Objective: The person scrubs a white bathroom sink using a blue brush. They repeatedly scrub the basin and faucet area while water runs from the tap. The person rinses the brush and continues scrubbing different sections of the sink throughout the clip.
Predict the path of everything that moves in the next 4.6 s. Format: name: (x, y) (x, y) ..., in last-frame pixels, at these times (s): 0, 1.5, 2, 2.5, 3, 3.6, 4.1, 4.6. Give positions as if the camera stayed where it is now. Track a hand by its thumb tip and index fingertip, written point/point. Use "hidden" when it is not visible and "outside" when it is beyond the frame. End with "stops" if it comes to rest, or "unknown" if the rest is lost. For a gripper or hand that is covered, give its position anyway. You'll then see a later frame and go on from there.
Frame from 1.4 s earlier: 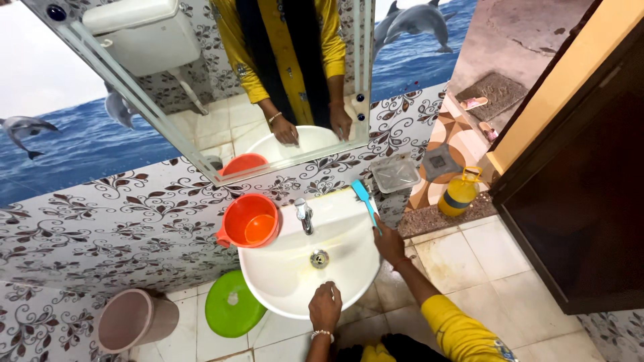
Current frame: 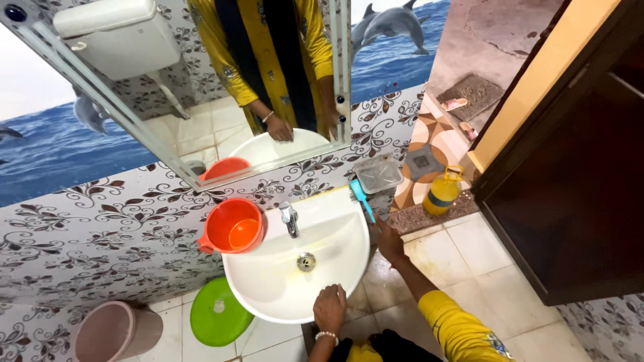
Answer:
blue scrub brush: (363, 200) (322, 210) (357, 199) (339, 217) (319, 233) (323, 225) (352, 213) (358, 212)
right hand: (372, 225)/(372, 210) (334, 233)/(333, 220) (365, 225)/(366, 212) (350, 245)/(351, 229) (333, 260)/(331, 245) (338, 249)/(336, 236) (362, 239)/(362, 226) (367, 239)/(368, 225)

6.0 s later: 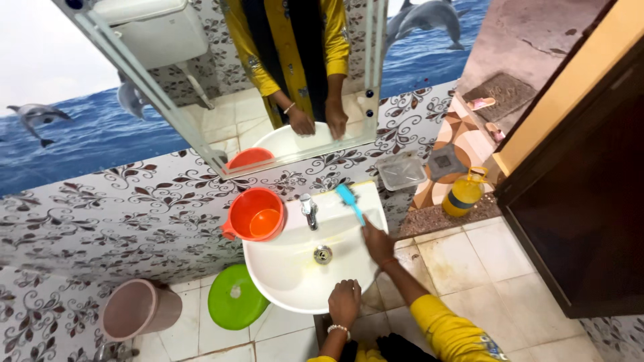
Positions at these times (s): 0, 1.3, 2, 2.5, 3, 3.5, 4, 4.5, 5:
blue scrub brush: (352, 203) (353, 205) (338, 237) (364, 239) (317, 257) (329, 265) (353, 245) (333, 277) (328, 276)
left hand: (357, 282)/(354, 289) (358, 284)/(356, 286) (324, 287)/(322, 293) (323, 289)/(322, 295) (321, 292)/(320, 298) (322, 294)/(320, 296) (318, 300)/(316, 298) (316, 301)/(313, 290) (317, 301)/(315, 293)
right hand: (362, 228)/(363, 214) (362, 232)/(363, 218) (354, 263)/(354, 248) (375, 249)/(373, 243) (328, 268)/(330, 265) (337, 274)/(337, 269) (367, 258)/(368, 253) (343, 285)/(347, 281) (338, 282)/(338, 280)

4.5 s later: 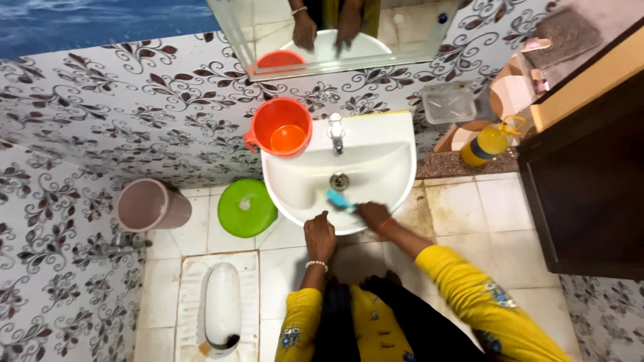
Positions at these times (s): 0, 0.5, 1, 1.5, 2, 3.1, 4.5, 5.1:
blue scrub brush: (345, 203) (340, 201) (383, 173) (322, 203) (355, 194) (316, 203) (343, 205) (390, 173)
left hand: (328, 221)/(326, 211) (328, 222)/(327, 214) (334, 220)/(330, 225) stops
right hand: (354, 212)/(357, 208) (349, 208)/(349, 206) (398, 185)/(399, 185) (338, 214)/(339, 212) (366, 197)/(369, 198) (332, 213)/(334, 212) (354, 212)/(356, 209) (401, 181)/(405, 182)

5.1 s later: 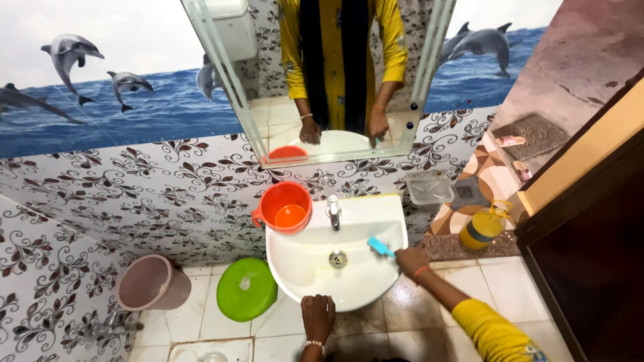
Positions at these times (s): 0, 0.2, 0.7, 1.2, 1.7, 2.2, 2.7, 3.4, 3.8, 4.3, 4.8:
blue scrub brush: (385, 250) (337, 283) (377, 263) (311, 280) (380, 259) (364, 272) (314, 275) (313, 267) (359, 282) (334, 281) (314, 272)
right hand: (396, 258)/(399, 259) (350, 291)/(353, 289) (390, 266)/(392, 269) (327, 289)/(327, 289) (395, 265)/(397, 266) (377, 275)/(380, 277) (327, 288)/(325, 282) (328, 279)/(327, 274) (374, 288)/(375, 286) (350, 289)/(348, 284) (329, 288)/(329, 280)

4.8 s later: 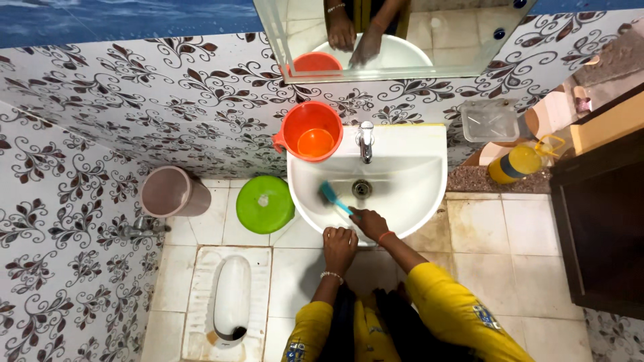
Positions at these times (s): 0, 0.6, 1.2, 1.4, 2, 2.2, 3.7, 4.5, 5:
blue scrub brush: (335, 200) (368, 194) (395, 189) (404, 182) (352, 185) (389, 182) (366, 187) (353, 198) (363, 198)
right hand: (351, 217)/(350, 209) (375, 201)/(381, 201) (407, 197)/(408, 197) (417, 190)/(417, 189) (365, 196)/(364, 190) (405, 196)/(404, 189) (374, 205)/(376, 200) (360, 214)/(361, 208) (374, 213)/(374, 208)

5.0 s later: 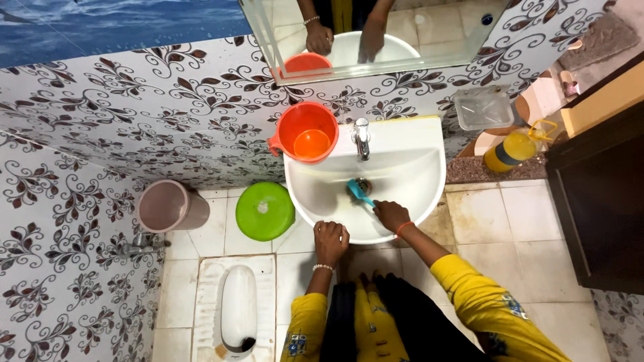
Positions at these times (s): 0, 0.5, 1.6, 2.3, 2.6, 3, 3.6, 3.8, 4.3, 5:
blue scrub brush: (361, 195) (343, 209) (318, 200) (307, 188) (356, 188) (307, 181) (332, 188) (311, 191) (320, 197) (311, 198)
right hand: (374, 209)/(373, 204) (359, 223)/(358, 216) (335, 218)/(333, 209) (325, 212)/(325, 203) (368, 204)/(367, 200) (322, 204)/(322, 191) (343, 206)/(343, 198) (331, 213)/(330, 204) (335, 215)/(333, 205) (335, 218)/(332, 210)

